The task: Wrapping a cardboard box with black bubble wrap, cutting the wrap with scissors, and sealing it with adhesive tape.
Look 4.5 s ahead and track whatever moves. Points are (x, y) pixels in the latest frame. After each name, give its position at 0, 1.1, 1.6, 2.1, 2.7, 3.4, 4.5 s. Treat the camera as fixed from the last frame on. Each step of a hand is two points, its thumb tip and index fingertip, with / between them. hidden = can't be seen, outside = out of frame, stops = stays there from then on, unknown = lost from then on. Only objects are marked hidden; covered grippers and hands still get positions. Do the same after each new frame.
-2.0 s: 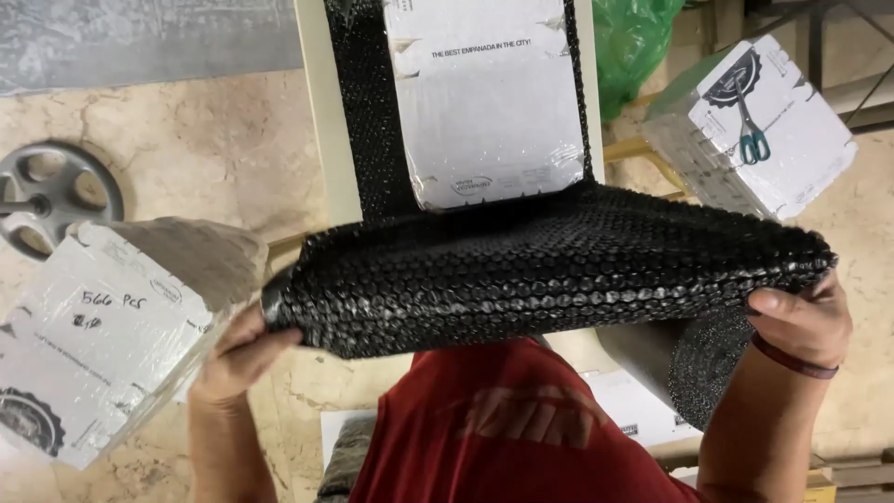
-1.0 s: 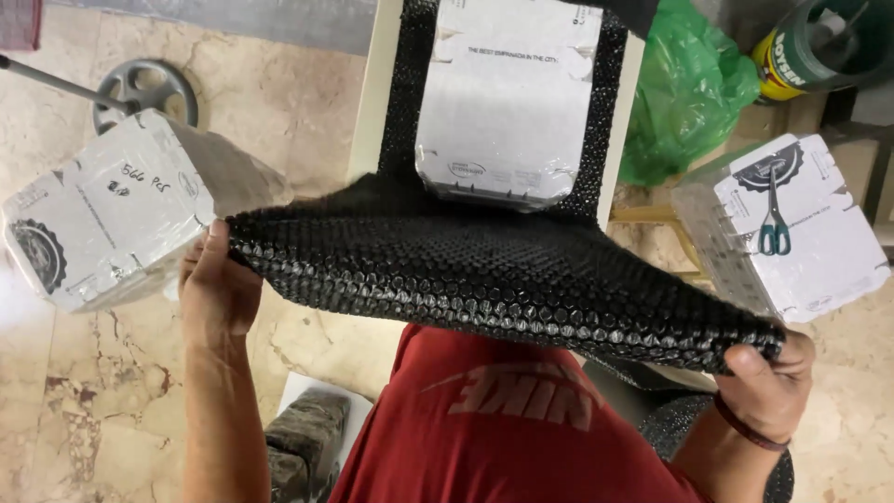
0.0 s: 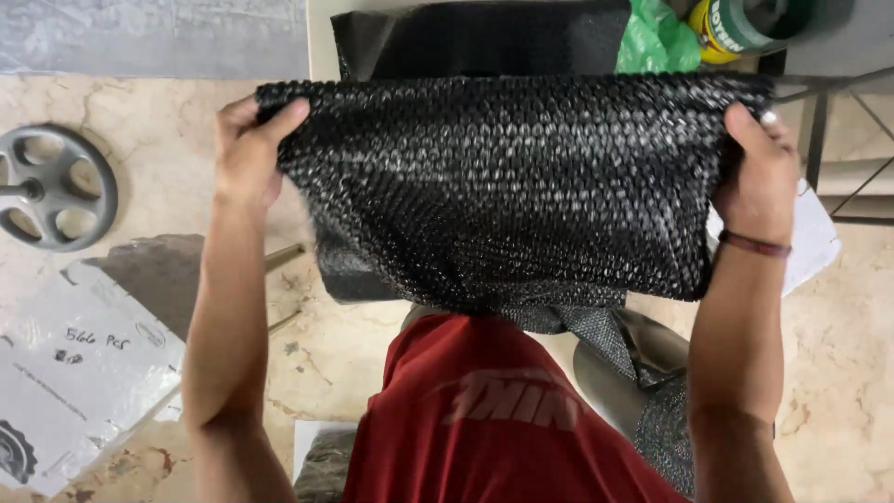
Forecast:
black bubble wrap sheet: (510, 182) (492, 164) (502, 185) (486, 246) (503, 210) (484, 170) (488, 172)
left hand: (306, 107)/(297, 106) (337, 78)/(331, 67) (407, 260)/(396, 255) (330, 319)/(334, 305) (303, 156)/(279, 162) (340, 75)/(331, 76) (328, 75)/(322, 77)
right hand: (730, 112)/(741, 116) (649, 79)/(663, 86) (671, 119)/(687, 114) unknown

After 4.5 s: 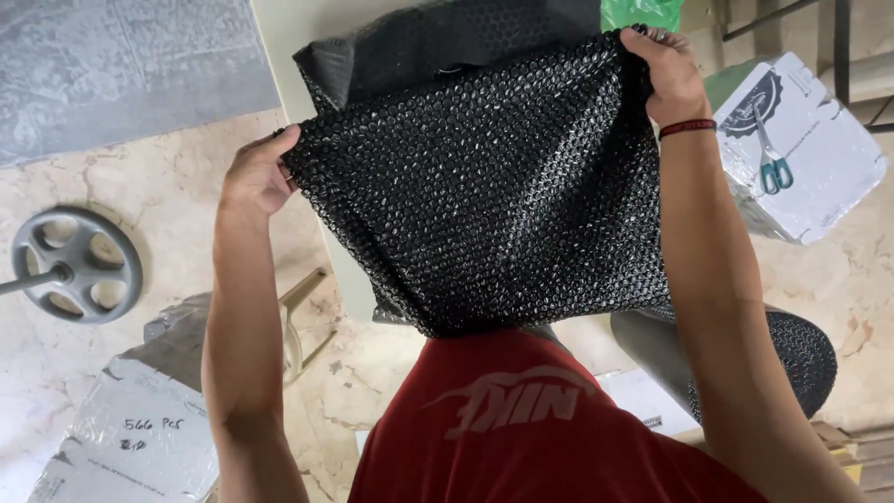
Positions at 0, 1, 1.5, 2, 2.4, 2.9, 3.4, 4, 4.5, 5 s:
black bubble wrap sheet: (489, 189) (592, 275) (589, 257) (703, 270) (710, 332) (713, 397) (656, 382) (577, 375) (525, 420) (536, 475)
teal-handled scissors: (771, 163) (771, 163) (772, 157) (768, 267) outside outside outside outside outside outside
left hand: (302, 130)/(297, 132) (523, 393)/(506, 375) (591, 354)/(604, 364) (691, 360)/(698, 340) (672, 390)/(684, 413) (701, 443)/(704, 459) (641, 458)/(640, 450) (572, 473)/(567, 471) outside outside
right hand: (620, 35)/(636, 46) (746, 165)/(730, 178) (777, 185)/(780, 167) (766, 282)/(754, 261) outside outside outside outside outside outside

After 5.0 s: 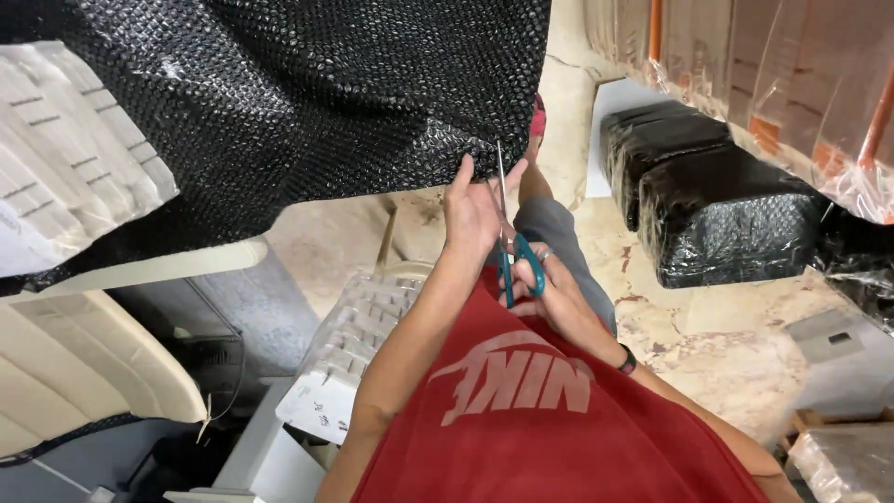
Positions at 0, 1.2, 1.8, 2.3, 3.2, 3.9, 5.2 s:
black bubble wrap sheet: (321, 98) (307, 133) (303, 139) (305, 145) (291, 143) (268, 124) (258, 154)
teal-handled scissors: (511, 245) (478, 221) (463, 209) (452, 178) (419, 136) (373, 47) (325, 85)
left hand: (460, 142)/(490, 150) (447, 168)/(458, 200) (442, 183)/(454, 214) (447, 195)/(454, 219) (428, 208)/(432, 203) (415, 209)/(411, 184) (411, 235)/(417, 221)
right hand: (518, 259)/(506, 254) (485, 236)/(486, 234) (472, 222)/(474, 226) (461, 188)/(462, 196) (430, 139)/(435, 156) (394, 59)/(405, 67) (352, 88)/(365, 85)

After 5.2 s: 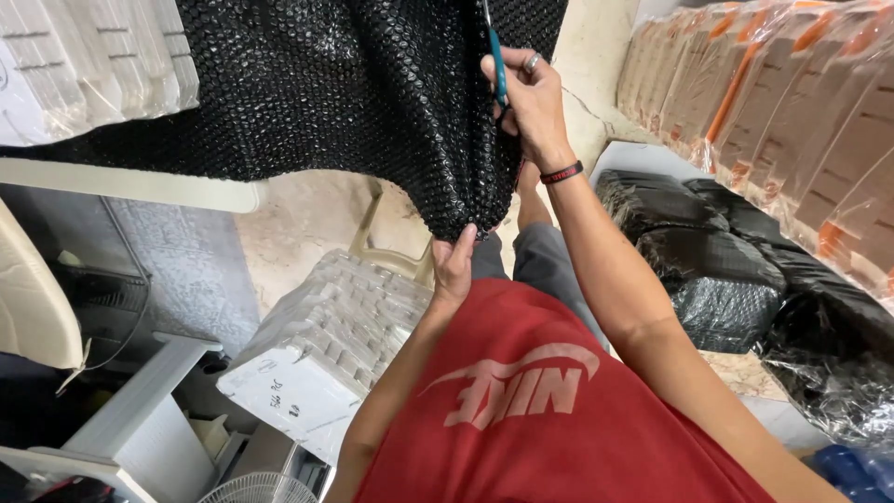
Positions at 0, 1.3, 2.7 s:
black bubble wrap sheet: (335, 91) (239, 51) outside
teal-handled scissors: (494, 49) (569, 47) hidden
left hand: (471, 229)/(476, 215) (443, 161)/(445, 142) outside
right hand: (486, 61)/(491, 62) (579, 31)/(574, 33) unknown

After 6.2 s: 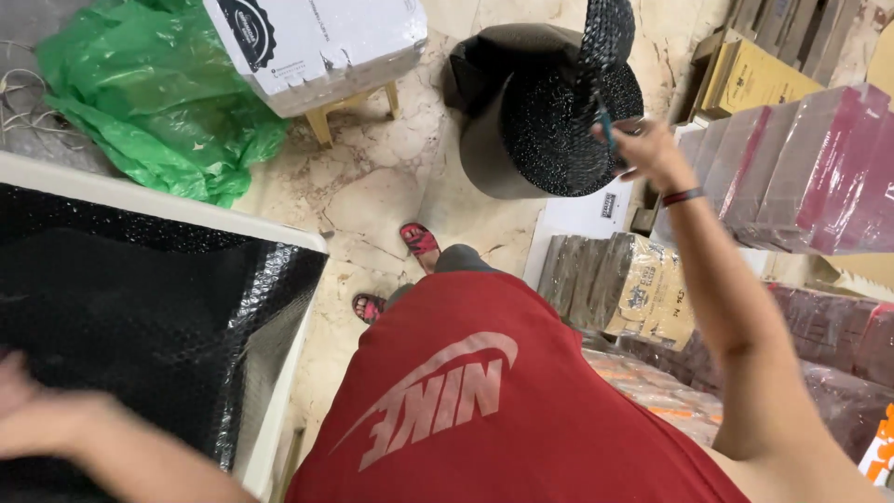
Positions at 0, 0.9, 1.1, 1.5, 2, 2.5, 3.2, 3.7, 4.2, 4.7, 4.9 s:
black bubble wrap sheet: (133, 328) (140, 344) (140, 344) (75, 374) (34, 412) (76, 419) (5, 455) (92, 409) (72, 425) (59, 410) (56, 412)
teal-handled scissors: (606, 129) (735, 246) (703, 202) (391, 126) (302, 28) stops
black bubble wrap roll: (556, 123) (567, 108) (464, 168) stops
left hand: outside/(4, 360) (659, 154)/(663, 106) (585, 170)/(595, 115) (148, 359)/(94, 356) (109, 439)/(16, 487) (102, 499)/outside outside outside outside outside outside
right hand: (595, 126)/(604, 130) (743, 235)/(732, 243) (694, 202)/(691, 219) (394, 132)/(390, 125) (277, 118)/(281, 92) (126, 303)/(184, 289) (42, 283)/(97, 272) (177, 244)/(195, 230) (253, 260)/(237, 255) (191, 244)/(208, 228) (9, 329)/outside

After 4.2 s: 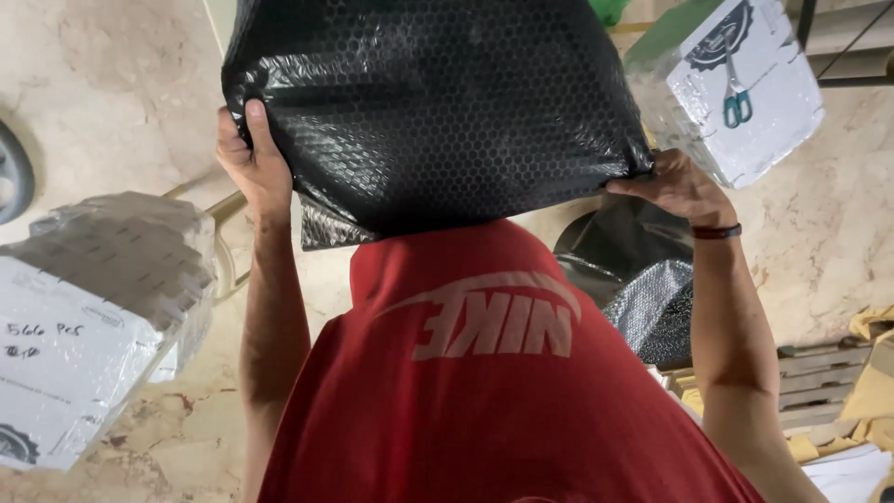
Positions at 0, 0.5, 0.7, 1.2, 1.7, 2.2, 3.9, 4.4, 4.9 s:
black bubble wrap sheet: (440, 112) (428, 78) (413, 70) (408, 57) outside (427, 32) outside (431, 12) (428, 62)
orange and blue tape dispenser: hidden hidden hidden hidden hidden hidden hidden outside (464, 157)
left hand: (252, 104)/(262, 131) (269, 104)/(262, 101) (270, 84)/(232, 46) (260, 70)/(222, 26) outside outside unknown
right hand: (620, 195)/(613, 175) (616, 135)/(618, 134) (574, 48)/(581, 15) unknown

